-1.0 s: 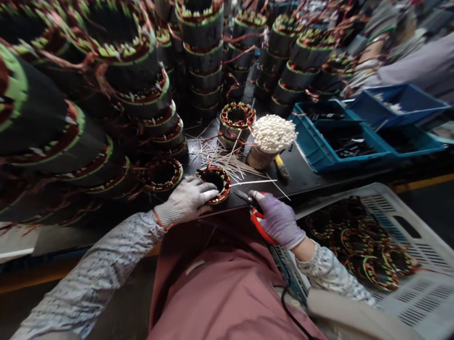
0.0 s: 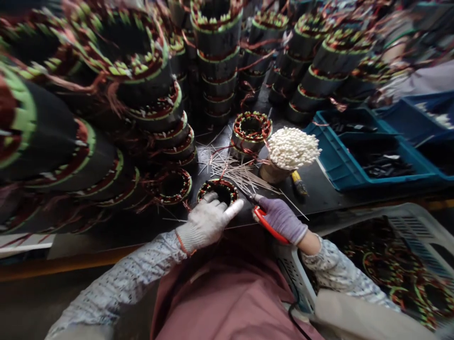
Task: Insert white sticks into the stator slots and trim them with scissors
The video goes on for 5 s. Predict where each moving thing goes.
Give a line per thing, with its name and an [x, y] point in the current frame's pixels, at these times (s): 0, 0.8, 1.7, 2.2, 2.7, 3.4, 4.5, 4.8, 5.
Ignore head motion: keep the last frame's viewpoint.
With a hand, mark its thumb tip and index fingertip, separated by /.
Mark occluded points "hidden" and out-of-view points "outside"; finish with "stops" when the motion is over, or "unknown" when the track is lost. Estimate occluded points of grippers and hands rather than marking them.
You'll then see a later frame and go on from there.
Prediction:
red-handled scissors: [266, 218] [269, 214] [273, 209] stops
copper-wound stator: [218, 195] hidden hidden [165, 178] stops
copper-wound stator: [251, 132] [251, 132] [235, 173] [223, 202] [220, 202] [226, 196] [225, 194] [226, 192] [226, 197]
thin white stick: hidden hidden [304, 169] [300, 210] [265, 250] [244, 239] [238, 216] [236, 211] [240, 233]
left hand: [224, 219]/[241, 201] [238, 142]/[251, 130] unknown

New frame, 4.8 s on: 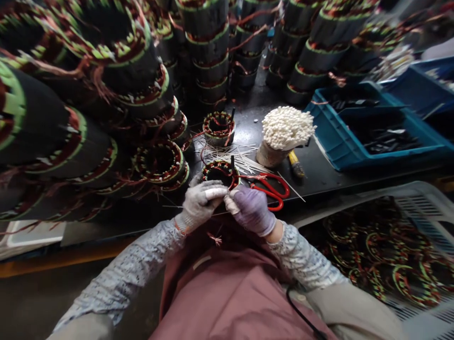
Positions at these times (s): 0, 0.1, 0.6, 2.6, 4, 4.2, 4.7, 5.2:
copper-wound stator: [220, 178] [221, 182] [226, 179] [227, 182] [230, 173] [229, 171] [228, 174] [228, 171]
thin white stick: [229, 194] [233, 213] hidden [273, 189] [278, 174] [278, 172] stops
thin white stick: hidden hidden hidden [258, 194] [238, 197] [236, 193] [236, 199] [234, 187]
left hand: [226, 197]/[229, 196] [226, 196]/[229, 189] [211, 194]/[224, 188] [227, 197]/[235, 188] [232, 190]/[236, 192] stops
right hand: [229, 207]/[230, 209] [237, 224]/[238, 228] [274, 155]/[262, 163] [271, 235]/[268, 234] [232, 199]/[234, 201] stops

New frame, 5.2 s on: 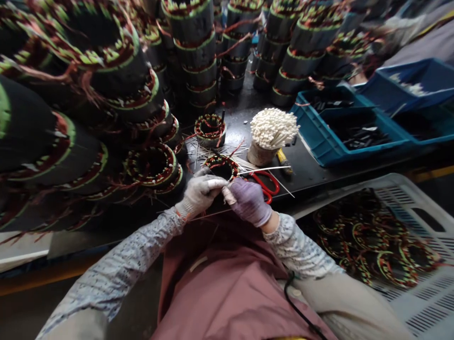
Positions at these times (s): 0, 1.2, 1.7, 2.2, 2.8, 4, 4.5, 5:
copper-wound stator: [221, 171] [213, 179] [213, 175] [215, 177] [214, 176] [214, 177] [220, 186] [217, 185]
thin white stick: [227, 187] [249, 179] [247, 170] [250, 165] [252, 165] [252, 168] hidden hidden
thin white stick: hidden hidden hidden [235, 211] [224, 203] [222, 192] [261, 178] [250, 177]
left hand: [225, 187]/[229, 189] [211, 196]/[217, 189] [211, 191]/[217, 186] [218, 198]/[221, 190] [217, 196]/[221, 181] [218, 195]/[223, 194] [220, 204]/[224, 199] [214, 214]/[213, 199]

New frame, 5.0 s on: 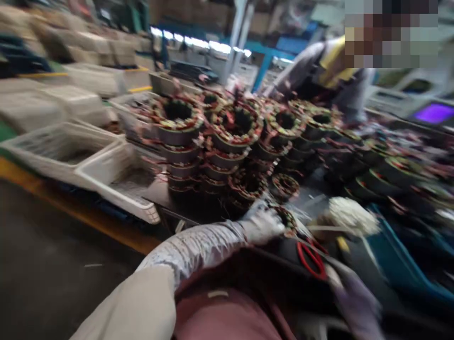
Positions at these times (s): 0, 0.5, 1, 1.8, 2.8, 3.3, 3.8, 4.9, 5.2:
red-handled scissors: [309, 255] [309, 280] [295, 271] [301, 259] [305, 248] [303, 250] [316, 249] stops
copper-wound stator: [282, 221] [271, 220] [275, 219] [274, 218] [275, 214] [251, 176] [250, 170] stops
copper-wound stator: [284, 187] [284, 187] [284, 187] [284, 187] [284, 187] [284, 187] [286, 182] [288, 227] [284, 222]
thin white stick: [328, 229] [299, 244] hidden hidden hidden hidden hidden hidden hidden
thin white stick: hidden hidden hidden hidden hidden hidden [360, 224] [365, 272] [327, 263]
left hand: [275, 240]/[277, 229] [273, 239]/[276, 229] [276, 236]/[278, 227] [271, 231]/[275, 226] [274, 234]/[292, 228] [259, 186]/[272, 168] [286, 191]/[293, 180] [316, 239]/[318, 234] [283, 242]/[287, 233]
right hand: [319, 260]/[312, 255] [310, 274]/[309, 256] [294, 262]/[290, 249] [302, 253]/[301, 240] [302, 241]/[296, 234] [306, 247]/[306, 236] [348, 232]/[351, 228] [407, 299]/[399, 289] [342, 307]/[343, 299]

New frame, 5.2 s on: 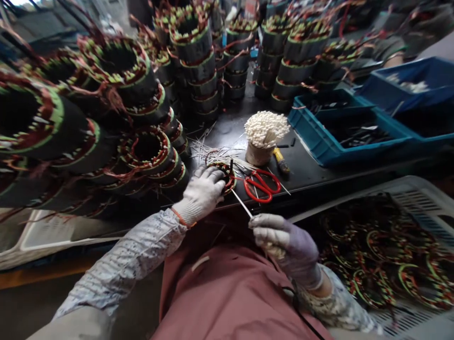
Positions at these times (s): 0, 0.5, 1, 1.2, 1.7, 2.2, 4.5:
thin white stick: [242, 204] [237, 207] [235, 203] [226, 182] [227, 192] [228, 192] [262, 190]
left hand: [221, 198]/[223, 186] [223, 193]/[228, 185] [217, 196]/[223, 175] [222, 189]/[220, 170] [225, 185]/[230, 186] [225, 186]/[231, 187] [211, 195]/[221, 187]
right hand: [261, 238]/[253, 234] [254, 241]/[246, 234] [244, 225]/[236, 220] [232, 203]/[227, 199] [228, 198]/[228, 200] [225, 194]/[228, 198] unknown

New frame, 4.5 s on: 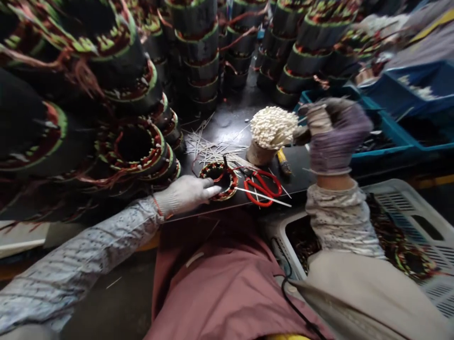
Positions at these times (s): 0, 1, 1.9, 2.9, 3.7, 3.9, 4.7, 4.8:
thin white stick: [264, 196] [266, 180] [267, 182] [274, 174] hidden hidden hidden hidden
thin white stick: hidden [231, 209] [229, 206] hidden [243, 194] [247, 184] [252, 175] [253, 173]
thin white stick: hidden hidden hidden hidden [263, 156] [258, 168] [237, 224] [234, 225]
left hand: [208, 200]/[220, 191] [219, 198]/[224, 177] [225, 196]/[231, 195] [210, 192]/[222, 185] [207, 199]/[219, 190] [211, 203]/[220, 190] [216, 201]/[226, 187] [219, 202]/[227, 186]

